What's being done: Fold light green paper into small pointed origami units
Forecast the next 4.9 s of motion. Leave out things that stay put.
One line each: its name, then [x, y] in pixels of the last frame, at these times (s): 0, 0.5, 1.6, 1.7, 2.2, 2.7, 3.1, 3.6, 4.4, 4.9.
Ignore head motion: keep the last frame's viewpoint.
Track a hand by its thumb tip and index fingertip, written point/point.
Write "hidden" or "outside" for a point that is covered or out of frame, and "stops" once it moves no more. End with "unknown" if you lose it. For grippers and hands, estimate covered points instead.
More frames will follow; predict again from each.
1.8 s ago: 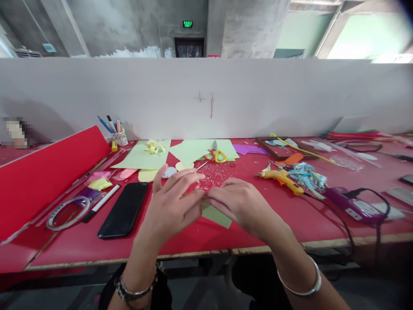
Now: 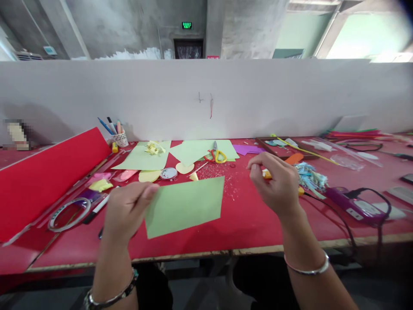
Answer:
light green paper sheet: [185, 206] [219, 192] [189, 209] [193, 212] [207, 214] [201, 214] [198, 210] [218, 180] [198, 173] [204, 171]
left hand: [156, 185]/[149, 203] [195, 198]/[188, 211] unknown
right hand: [250, 168]/[246, 173] [229, 173]/[230, 177] [217, 181]/[217, 160] [222, 180]/[219, 161] [218, 199]/[211, 175] [218, 181]/[214, 166] [219, 180]/[214, 167] [246, 162]/[246, 151] [223, 177]/[219, 177] [235, 164]/[240, 180]

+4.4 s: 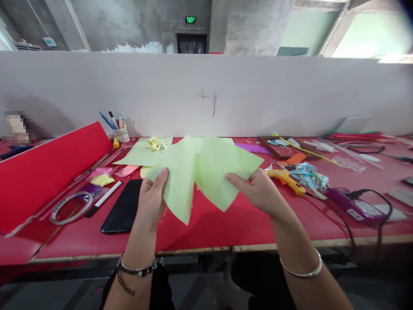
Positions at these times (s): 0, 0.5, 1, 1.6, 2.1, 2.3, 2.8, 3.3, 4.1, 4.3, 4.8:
light green paper sheet: [201, 170] [207, 168] [207, 172] [218, 176] [208, 175] [208, 176] [223, 172] [237, 168] [206, 175] [205, 179] [208, 179]
light green paper half sheet: hidden hidden hidden hidden hidden hidden [164, 174] [166, 163] [169, 145] stops
left hand: [168, 170]/[171, 168] [163, 165]/[168, 171] [157, 164]/[160, 169] [168, 169]/[170, 175] [158, 163]/[164, 175] [158, 163]/[162, 179] [137, 161]/[145, 167] unknown
right hand: [226, 175]/[222, 174] [239, 162]/[243, 178] [248, 156]/[261, 178] [250, 161]/[255, 181] [247, 157]/[252, 178] [246, 157]/[252, 178] unknown

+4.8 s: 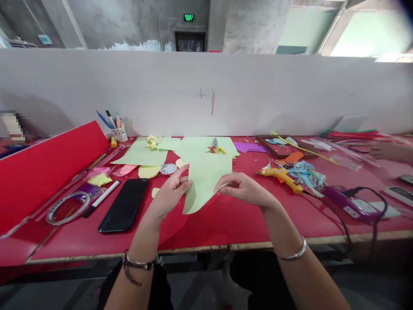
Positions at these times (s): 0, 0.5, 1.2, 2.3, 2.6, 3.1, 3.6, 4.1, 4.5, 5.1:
light green paper sheet: [206, 178] [206, 181] [208, 175] [193, 164] [194, 163] [199, 167] [197, 165] [197, 169] stops
left hand: [194, 180]/[192, 165] [202, 180]/[206, 175] [199, 179]/[190, 192] [186, 173]/[185, 181] [187, 172]/[187, 179] [192, 173]/[191, 181] [197, 177]/[197, 178] [199, 180]/[200, 177] [203, 183]/[203, 184] [195, 178]/[192, 176]
right hand: [217, 191]/[215, 193] [209, 180]/[216, 171] [213, 173]/[214, 177] [224, 169]/[222, 160] [208, 183]/[202, 168] [208, 184]/[199, 176] [213, 171]/[212, 182] [213, 170]/[210, 174] [211, 170]/[213, 166] [208, 179]/[207, 173]

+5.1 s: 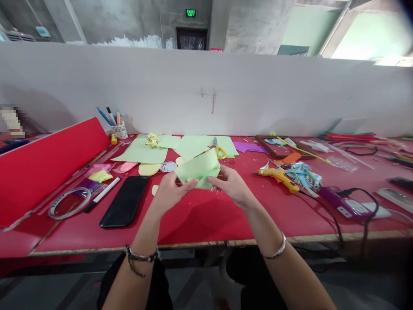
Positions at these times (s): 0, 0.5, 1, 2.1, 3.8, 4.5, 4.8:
light green paper sheet: [199, 169] [232, 153] [225, 157] [222, 161] [202, 159] [199, 175] [201, 174]
small yellow paper cone: hidden [197, 170] [206, 174] [204, 177] [190, 172] stops
left hand: [195, 176]/[192, 174] [202, 170]/[197, 165] [209, 177]/[209, 168] [207, 183]/[209, 171] unknown
right hand: [208, 177]/[207, 171] [230, 164]/[227, 161] [218, 171]/[218, 166] [217, 172]/[217, 169] [212, 176]/[214, 157] [212, 186]/[207, 189] [211, 190]/[209, 193]

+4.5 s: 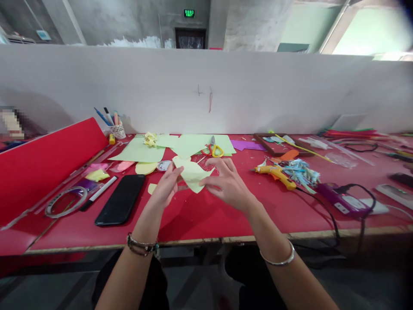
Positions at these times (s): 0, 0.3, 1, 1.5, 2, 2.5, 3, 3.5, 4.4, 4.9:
light green paper sheet: [193, 173] [194, 172] [210, 184] [206, 185] [194, 171] [199, 168] [200, 181] [199, 187] stops
left hand: [185, 167]/[185, 160] [196, 178]/[194, 163] [191, 179]/[200, 174] [199, 196]/[203, 198] [190, 184]/[197, 170] [191, 180]/[193, 177] [189, 179]/[185, 188] [191, 178]/[185, 190] [189, 174]/[187, 187] [190, 175]/[189, 184]
right hand: [205, 183]/[201, 186] [204, 187]/[202, 190] [210, 178]/[213, 185] [211, 182]/[209, 183] [210, 180]/[201, 169] [207, 176]/[203, 173] [206, 179]/[206, 161] [204, 173]/[200, 174] [214, 165]/[220, 182] [214, 166]/[221, 182]

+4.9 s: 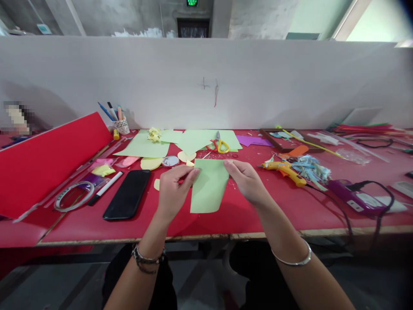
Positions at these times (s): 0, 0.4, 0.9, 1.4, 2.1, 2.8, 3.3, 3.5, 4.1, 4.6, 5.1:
light green paper sheet: [209, 185] [210, 185] [208, 187] [206, 187] [210, 183] [210, 174] [209, 173] [207, 171] [200, 163] [204, 158] [217, 198]
left hand: [198, 170]/[198, 179] [198, 170]/[198, 179] [195, 168]/[193, 182] [194, 169]/[195, 177] [196, 172]/[195, 183] [195, 174]/[193, 186] [194, 173]/[192, 183] [193, 172]/[191, 182] [185, 167]/[184, 181] [196, 178]/[194, 192] [210, 182]/[213, 181]
right hand: [225, 160]/[231, 177] [224, 161]/[228, 177] [224, 161]/[235, 178] [224, 163]/[231, 183] [219, 167]/[236, 181] [220, 168]/[229, 185] [213, 173]/[206, 184] [209, 175]/[209, 191] [210, 179]/[222, 199] [225, 160]/[229, 174] [214, 182]/[221, 192]

